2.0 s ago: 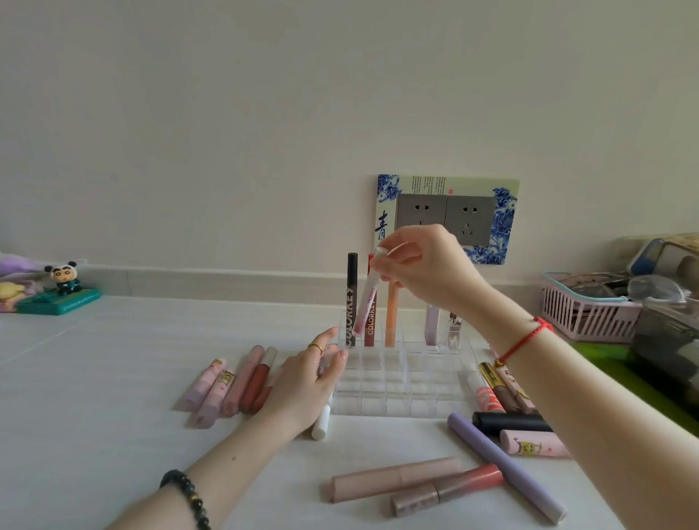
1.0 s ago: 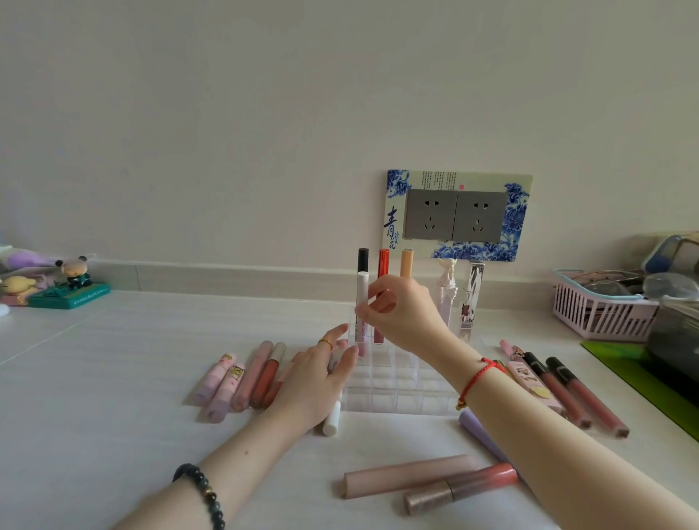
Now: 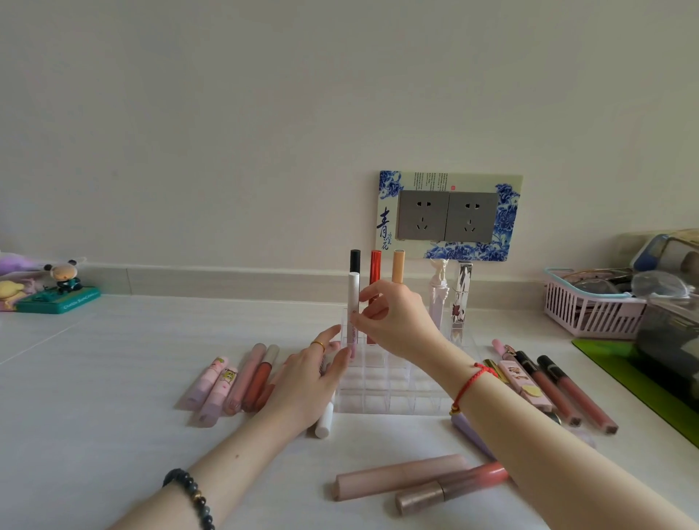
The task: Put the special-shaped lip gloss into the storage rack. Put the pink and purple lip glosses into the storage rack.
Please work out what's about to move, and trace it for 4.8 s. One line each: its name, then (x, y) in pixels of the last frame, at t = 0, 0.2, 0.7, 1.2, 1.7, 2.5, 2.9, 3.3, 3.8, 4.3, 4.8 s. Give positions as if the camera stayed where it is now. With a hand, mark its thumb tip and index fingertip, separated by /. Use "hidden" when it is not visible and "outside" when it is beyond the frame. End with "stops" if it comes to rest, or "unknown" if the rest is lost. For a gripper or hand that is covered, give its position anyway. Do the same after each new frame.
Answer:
pink lip gloss with gold ornament: (501, 350) (501, 350) (501, 350) hidden hidden (503, 292) (434, 257) (423, 279) (419, 300) stops
right hand: (350, 311)/(356, 298) (383, 293)/(386, 281) (499, 325)/(501, 316) (490, 341)/(505, 350) (488, 337)/(512, 349) (496, 239)/(500, 238) (428, 211)/(435, 208) (411, 238)/(421, 237) (405, 257)/(416, 259) stops

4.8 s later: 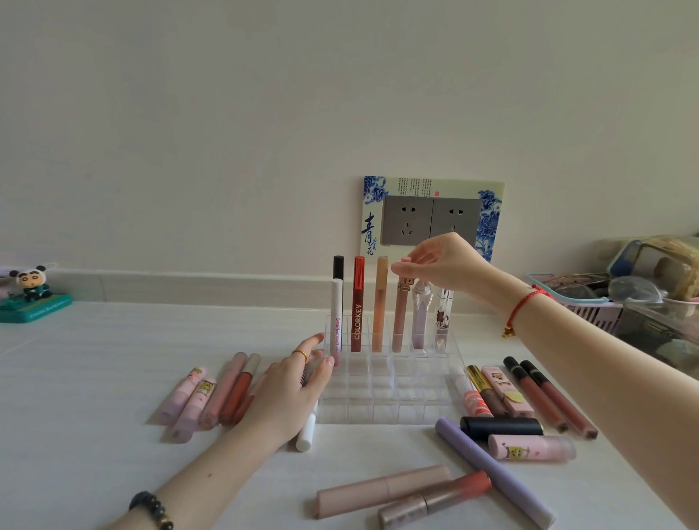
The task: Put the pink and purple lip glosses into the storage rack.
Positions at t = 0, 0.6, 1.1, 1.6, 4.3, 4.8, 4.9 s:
long nude pink lip gloss: (382, 490) (382, 490) (382, 490) (385, 485) (361, 326) stops
silver and red gradient lip gloss: (435, 499) (435, 499) (435, 499) (435, 499) (377, 515) (330, 450) (325, 462)
left hand: (329, 353)/(325, 326) (329, 354)/(325, 327) (315, 343)/(317, 313) (357, 511)/(353, 459) (379, 497)/(394, 493) (365, 433)/(365, 403) (349, 388)/(348, 365)
right hand: (387, 265)/(397, 265) (393, 262)/(401, 251) (424, 357)/(414, 308) (383, 515)/(371, 458) (359, 328)/(356, 315) stops

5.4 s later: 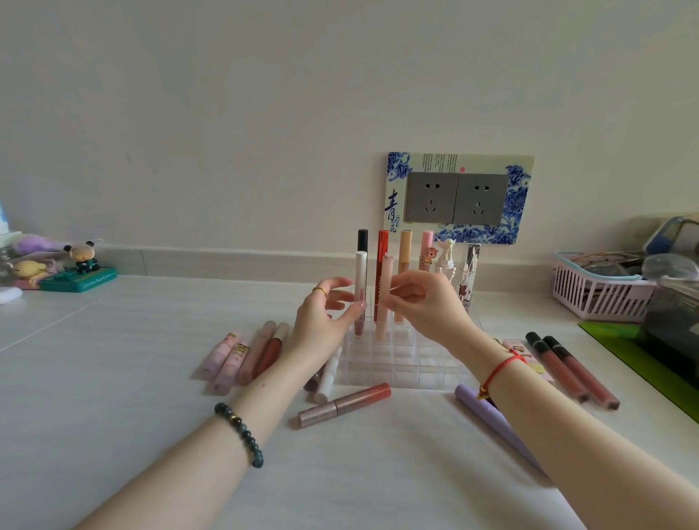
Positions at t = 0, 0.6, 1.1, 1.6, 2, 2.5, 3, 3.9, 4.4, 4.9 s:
purple lip gloss: (494, 423) (494, 423) (494, 423) (494, 423) (494, 423) (484, 414) (441, 319) (407, 294) (403, 300) (403, 300)
left hand: (365, 298)/(356, 281) (362, 300)/(359, 287) (362, 296)/(358, 283) (370, 274)/(364, 270) (482, 389)/(504, 370) (473, 402)/(489, 386) (438, 293)/(431, 275) (351, 318)/(347, 304) (351, 320)/(347, 306) (337, 300)/(337, 289)
right hand: (381, 296)/(380, 284) (382, 302)/(380, 284) (381, 301)/(384, 279) (434, 307)/(436, 286) (490, 407)/(490, 401) (494, 417)/(490, 405) (443, 331)/(434, 304) (404, 298)/(399, 286) (401, 305)/(396, 291) (400, 299)/(405, 274)

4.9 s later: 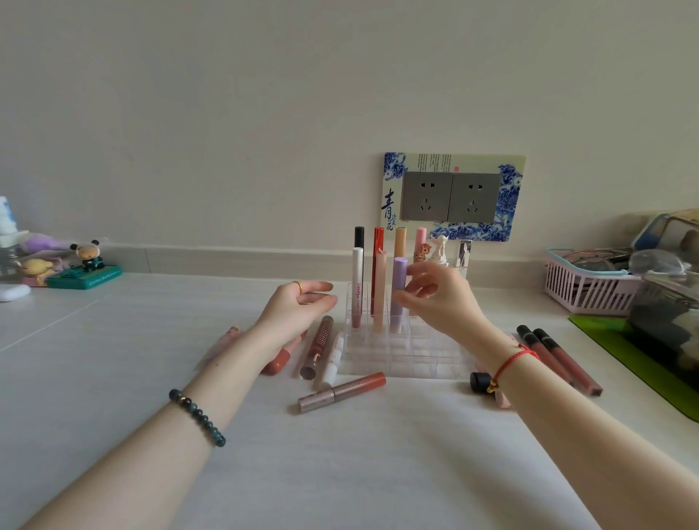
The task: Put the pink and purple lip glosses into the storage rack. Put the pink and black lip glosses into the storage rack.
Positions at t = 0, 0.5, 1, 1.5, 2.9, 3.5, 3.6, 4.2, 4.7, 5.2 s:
red-brown lip gloss with white lettering and clear cap: (317, 346) (317, 346) (317, 346) (300, 360) (424, 282) (422, 290) stops
left hand: (335, 294)/(335, 284) (282, 296)/(293, 287) (233, 309)/(245, 301) (238, 318)/(248, 308) (244, 317)/(257, 313) (244, 319)/(258, 314) (244, 320)/(259, 314) (242, 321)/(252, 312) (258, 379)/(249, 318) (252, 367)/(250, 314)
right hand: (395, 293)/(400, 269) (335, 339)/(329, 314) (317, 338)/(288, 344) (305, 349)/(289, 355) (419, 257)/(421, 245) (415, 271)/(420, 259) (415, 272)/(421, 258) (403, 228)/(412, 212) (272, 312)/(271, 297) (258, 318)/(275, 323)

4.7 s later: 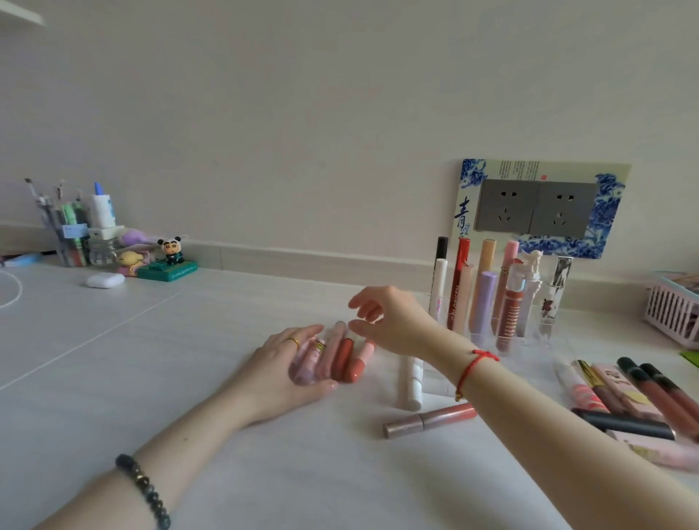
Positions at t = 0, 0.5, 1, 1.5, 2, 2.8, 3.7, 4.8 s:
frosted pink rounded lip gloss: (331, 350) (331, 350) (333, 352) (345, 340) (411, 301) (549, 289) (537, 312) (535, 314)
left hand: (336, 387)/(323, 323) (331, 374)/(324, 319) (336, 375)/(327, 320) (353, 389)/(341, 329) (409, 343)/(404, 330) (441, 343)/(413, 301) (440, 354)/(422, 317) (439, 354)/(420, 319)
right hand: (349, 320)/(347, 303) (328, 322)/(343, 329) (328, 317)/(343, 324) (329, 310)/(340, 295) (409, 281)/(405, 252) (542, 270)/(543, 242) (533, 291)/(531, 269) (668, 333)/(661, 307)

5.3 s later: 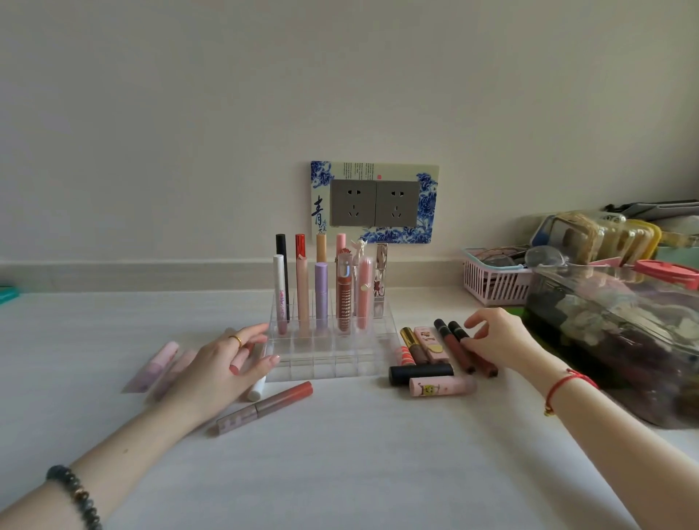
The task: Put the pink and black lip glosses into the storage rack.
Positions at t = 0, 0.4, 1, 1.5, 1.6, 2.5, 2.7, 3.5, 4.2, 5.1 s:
rose lip gloss with black cap: (473, 349) (473, 330) (391, 262) (382, 288) (382, 291) stops
rose lip gloss with black cap: (454, 345) (454, 345) (454, 345) (454, 345) (454, 345) (454, 345) (454, 345) (444, 345) (462, 322) (276, 287)
left hand: (278, 350)/(273, 317) (279, 348)/(274, 312) (277, 349)/(272, 313) (277, 349)/(272, 310) (278, 349)/(273, 310) (277, 350)/(272, 311) (277, 350)/(272, 312) (278, 350)/(273, 313) (278, 346)/(272, 310) (289, 302)/(284, 301)
right hand: (460, 340)/(465, 322) (461, 322)/(469, 301) (389, 263)/(392, 246) (380, 289)/(382, 272) (380, 292)/(380, 275) (398, 269)/(402, 250) (425, 271)/(427, 253) (434, 337)/(441, 320) (453, 319)/(454, 312) (282, 285)/(285, 263)

